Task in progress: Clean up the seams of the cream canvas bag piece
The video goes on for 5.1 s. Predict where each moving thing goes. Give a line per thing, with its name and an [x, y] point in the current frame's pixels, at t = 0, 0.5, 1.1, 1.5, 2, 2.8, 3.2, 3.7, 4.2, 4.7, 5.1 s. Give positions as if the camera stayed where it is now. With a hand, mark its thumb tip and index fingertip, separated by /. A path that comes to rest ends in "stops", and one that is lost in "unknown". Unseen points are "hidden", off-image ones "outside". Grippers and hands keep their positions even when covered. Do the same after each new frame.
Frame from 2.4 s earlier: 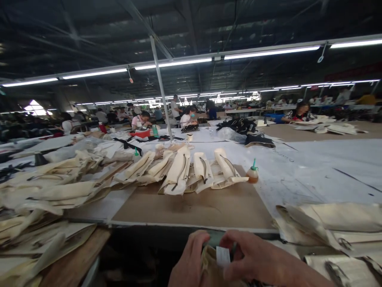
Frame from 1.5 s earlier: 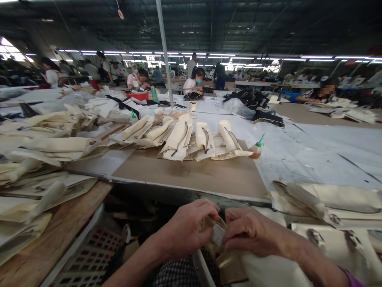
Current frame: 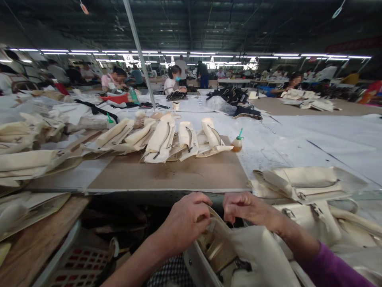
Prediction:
cream handbag with tan lining and white label: [236, 254] [223, 250] [219, 253] [215, 250] [213, 248] [214, 251] [217, 252] [208, 248] [199, 243] [202, 247] [205, 243]
left hand: [208, 222]/[207, 228] [206, 222]/[209, 226] [204, 226]/[206, 238] [203, 221]/[205, 230] [203, 215]/[207, 224] [206, 214]/[208, 222] [207, 213]/[209, 221] [211, 227]/[206, 233] [196, 234]/[200, 224] [191, 225]/[197, 228] [198, 218]/[205, 225]
right hand: [225, 208]/[229, 222] [223, 240]/[220, 229] [225, 230]/[224, 228] [224, 229]/[222, 233] [223, 226]/[221, 233] [222, 225]/[223, 234] [224, 233]/[217, 234] unknown

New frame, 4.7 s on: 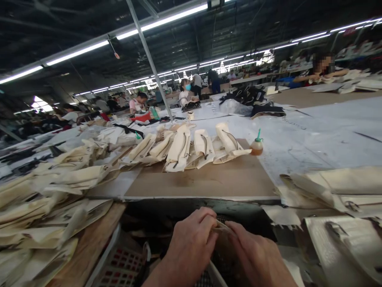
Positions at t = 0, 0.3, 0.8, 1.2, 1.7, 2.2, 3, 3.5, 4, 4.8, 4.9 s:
cream handbag with tan lining and white label: [224, 257] [226, 252] [230, 252] [232, 256] [241, 276] [242, 280] [213, 259] [214, 254] [212, 258] [217, 258] [218, 258]
left hand: [211, 232]/[217, 236] [217, 225]/[224, 234] [216, 220]/[221, 229] [215, 222]/[216, 229] [214, 229]/[213, 220] [213, 259]/[208, 233] [198, 238]/[203, 236] [202, 233]/[205, 236] [200, 234]/[204, 238] [208, 234]/[212, 240] [210, 238]/[213, 239]
right hand: [235, 238]/[224, 227] [236, 239]/[221, 221] [234, 233]/[223, 239] [233, 231]/[226, 244] [226, 236]/[222, 237] [221, 222]/[225, 233] [226, 235]/[219, 224] [221, 231]/[215, 231] [217, 235]/[212, 241] [219, 231]/[216, 236] [219, 230]/[215, 235]

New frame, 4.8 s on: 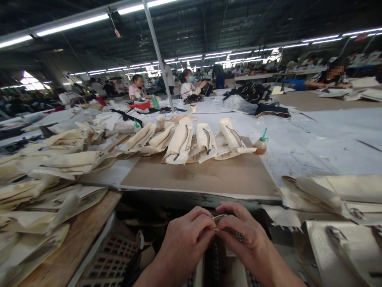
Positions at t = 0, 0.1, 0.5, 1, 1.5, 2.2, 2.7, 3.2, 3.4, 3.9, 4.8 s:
cream handbag with tan lining and white label: [220, 257] [220, 257] [225, 254] [229, 252] [230, 257] [227, 255] [228, 254] [228, 255] [226, 254] [214, 255] [216, 254]
left hand: [210, 231]/[215, 238] [212, 236]/[215, 236] [217, 223]/[217, 231] [217, 223]/[221, 234] [217, 224]/[220, 235] [216, 225]/[220, 237] [216, 221]/[220, 233] [216, 221]/[218, 234] [214, 221]/[215, 233] [201, 234]/[205, 224] [206, 224]/[207, 234]
right hand: [222, 229]/[218, 234] [223, 228]/[218, 233] [232, 227]/[226, 229] [232, 226]/[226, 218] [235, 229]/[228, 224] [235, 226]/[229, 227] [233, 225]/[230, 230] [231, 227]/[230, 232] [229, 225]/[232, 229] [223, 222]/[227, 229] [223, 224]/[228, 231]

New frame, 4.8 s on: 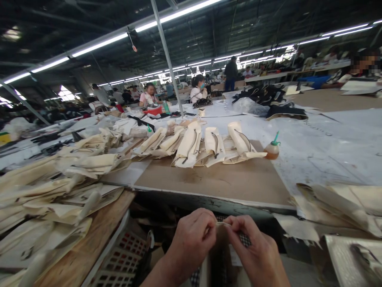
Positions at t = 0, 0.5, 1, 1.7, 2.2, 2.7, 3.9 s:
cream handbag with tan lining and white label: [221, 258] [218, 261] [222, 259] [219, 258] [210, 257] [215, 271] [210, 253]
left hand: [211, 227]/[213, 237] [208, 234]/[209, 236] [211, 229]/[213, 235] [216, 224]/[211, 237] [206, 225]/[209, 228] [206, 233]/[212, 235] [203, 221]/[206, 227]
right hand: [229, 229]/[235, 237] [229, 230]/[234, 238] [231, 226]/[230, 227] [226, 229]/[220, 233] [216, 223]/[211, 227] [218, 225]/[212, 230] [218, 223]/[213, 218]

